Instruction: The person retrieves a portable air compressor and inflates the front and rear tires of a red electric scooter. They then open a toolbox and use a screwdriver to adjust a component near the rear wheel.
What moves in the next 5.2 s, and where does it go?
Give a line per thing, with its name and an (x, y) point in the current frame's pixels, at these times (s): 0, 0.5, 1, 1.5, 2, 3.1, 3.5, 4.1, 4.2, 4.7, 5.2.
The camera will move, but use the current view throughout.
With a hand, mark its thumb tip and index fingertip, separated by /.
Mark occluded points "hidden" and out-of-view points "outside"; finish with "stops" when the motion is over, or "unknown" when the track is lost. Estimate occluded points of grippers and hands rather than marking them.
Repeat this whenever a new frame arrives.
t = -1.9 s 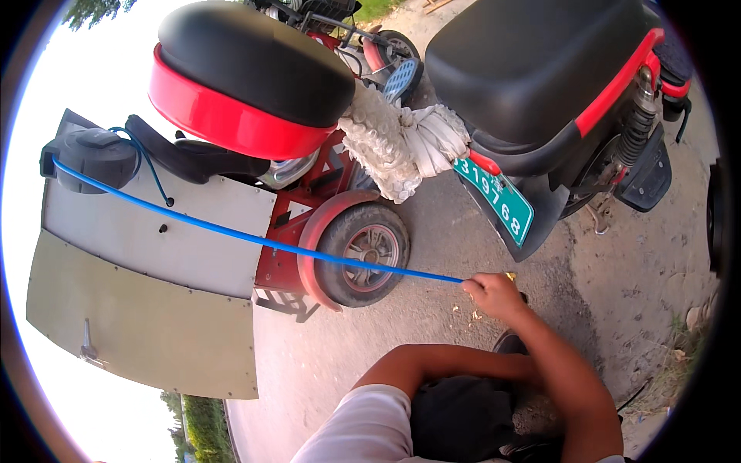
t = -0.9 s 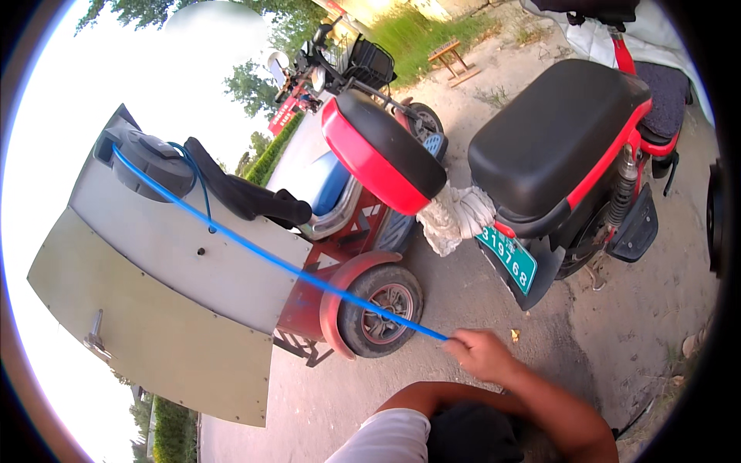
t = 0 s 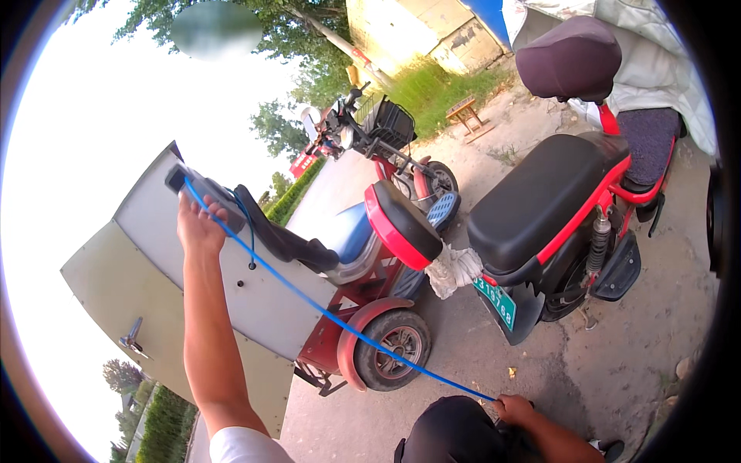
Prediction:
blue air hose: (324, 313) (297, 341) (270, 373) (294, 429) (395, 376) (347, 425) (317, 453) (527, 396) stops
left hand: (185, 196)/(205, 201) (180, 231)/(193, 237) (170, 219)/(179, 227) (145, 243)/(149, 252) (141, 241)/(152, 250) unknown
right hand: (492, 406)/(499, 406) (495, 405)/(500, 404) (491, 420)/(499, 422) outside (237, 457)/outside (78, 332)/(80, 355) (86, 409)/(89, 419) unknown

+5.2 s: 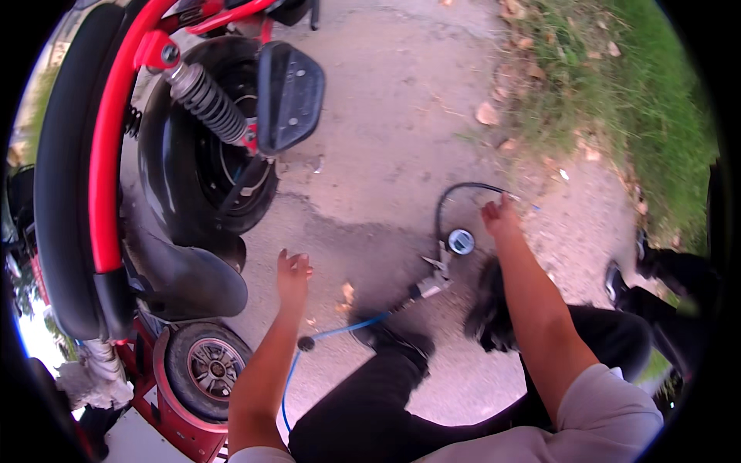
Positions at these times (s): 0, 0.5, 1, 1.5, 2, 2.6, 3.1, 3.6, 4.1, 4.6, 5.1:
tire inflator gun with gauge and black hose: (439, 275) (430, 264) (386, 271) (385, 247) (388, 266) (382, 254) (390, 263) (393, 264) (387, 259) (316, 278) (381, 260)
left hand: (302, 256)/(289, 250) (251, 223)/(230, 222) (246, 230)/(211, 229) (256, 227)/(227, 220) (250, 231)/(233, 221) (253, 228)/(235, 219) (252, 235)/(219, 223) (251, 233)/(222, 220) (251, 233)/(224, 222) (265, 229)/(279, 225) (257, 223)/(268, 221)
right hand: (503, 192)/(497, 198) (474, 157)/(461, 159) (357, 182)/(343, 194) (292, 224)/(292, 229) (279, 238)/(272, 239) (272, 211)/(264, 205) (266, 225)/(266, 238) (262, 216)/(263, 232) (263, 208)/(264, 218) (262, 211)/(269, 219) (380, 280)/(399, 248)

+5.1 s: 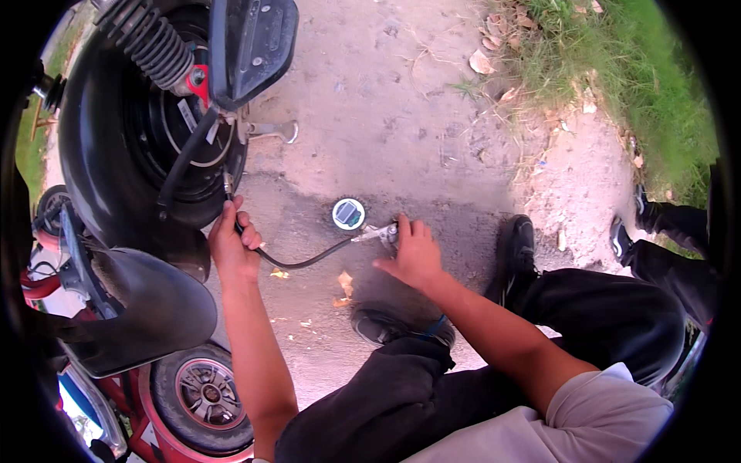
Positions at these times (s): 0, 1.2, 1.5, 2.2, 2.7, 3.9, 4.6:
left hand: (226, 202)/(240, 198) (223, 202)/(238, 200) (225, 201)/(239, 200) (225, 201)/(239, 200) (226, 201)/(239, 200) (226, 202)/(239, 200) (210, 219)/(188, 209)
right hand: (387, 258)/(406, 216) (402, 251)/(408, 215) (402, 251)/(408, 216) unknown

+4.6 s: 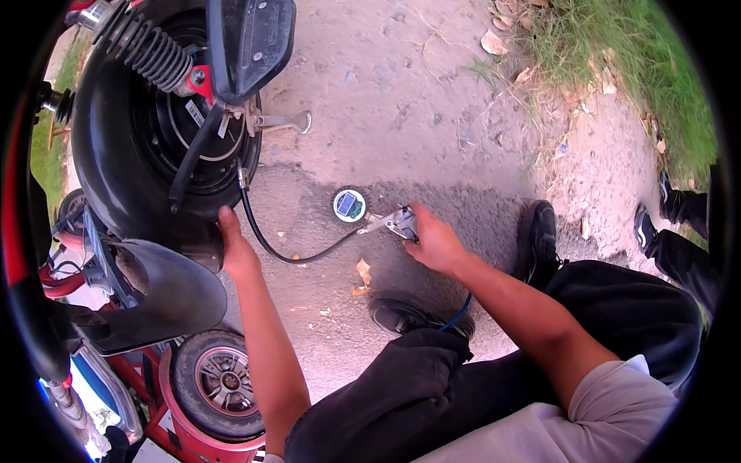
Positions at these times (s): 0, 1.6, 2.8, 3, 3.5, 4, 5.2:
tire inflator gun with gauge and black hose: (391, 221) (392, 163) (403, 151) (406, 155) (399, 167) stops
left hand: (226, 211)/(205, 203) (239, 202)/(225, 203) (246, 202)/(230, 193) (242, 204)/(230, 194) (233, 206)/(232, 194) stops
right hand: (413, 243)/(416, 209) (391, 186)/(408, 163) (411, 173)/(421, 160) (410, 175)/(420, 162) (397, 185)/(413, 170) stops

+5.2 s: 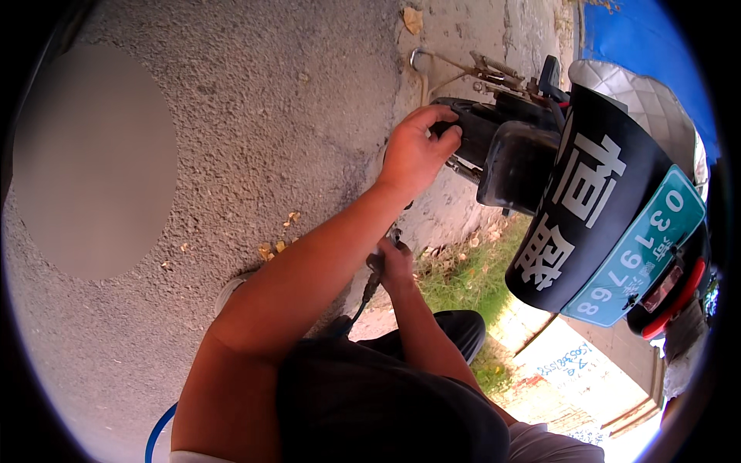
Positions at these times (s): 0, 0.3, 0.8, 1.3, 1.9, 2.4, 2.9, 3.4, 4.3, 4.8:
tire inflator gun with gauge and black hose: (391, 235) (390, 234) (389, 235) (389, 234) (389, 234) (389, 233) (389, 235) (389, 233) (382, 239) (357, 221)
left hand: (458, 132)/(454, 119) (456, 131)/(453, 118) (456, 131)/(454, 119) (456, 132)/(455, 117) (458, 130)/(453, 117) (456, 130)/(452, 116) (458, 132)/(453, 118) (455, 126)/(452, 117) (441, 128)/(442, 114) (386, 103)/(389, 91)
right hand: (377, 234)/(383, 241) (376, 234)/(383, 240) (375, 235)/(382, 241) (375, 238)/(382, 241) (374, 240)/(381, 242) (375, 240)/(382, 242) (375, 239)/(383, 243) (375, 236)/(381, 241) (370, 240)/(373, 243) (351, 224)/(350, 225)

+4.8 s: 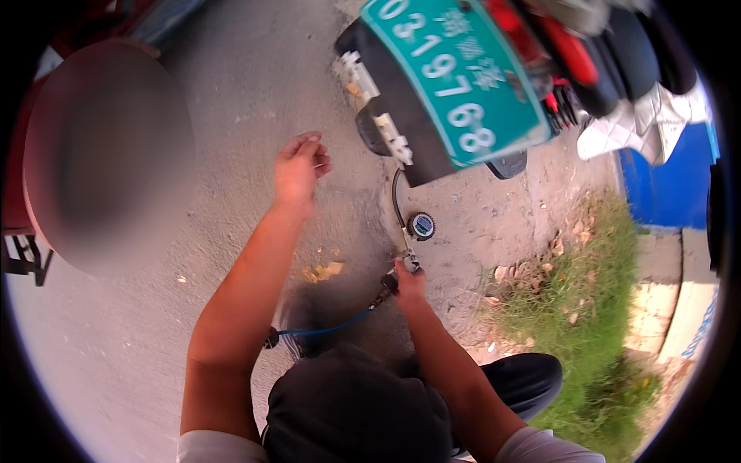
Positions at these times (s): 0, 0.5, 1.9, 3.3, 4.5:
tire inflator gun with gauge and black hose: (409, 258) (388, 266) (401, 274) stops
red electric scooter with black seat: (509, 81) (509, 81) (628, 35) (703, 155) hidden
left hand: (317, 143)/(323, 137) outside outside (680, 300)/(682, 328) unknown
right hand: (399, 259)/(403, 263) (451, 214)/(446, 210) outside (629, 357)/(616, 382) outside

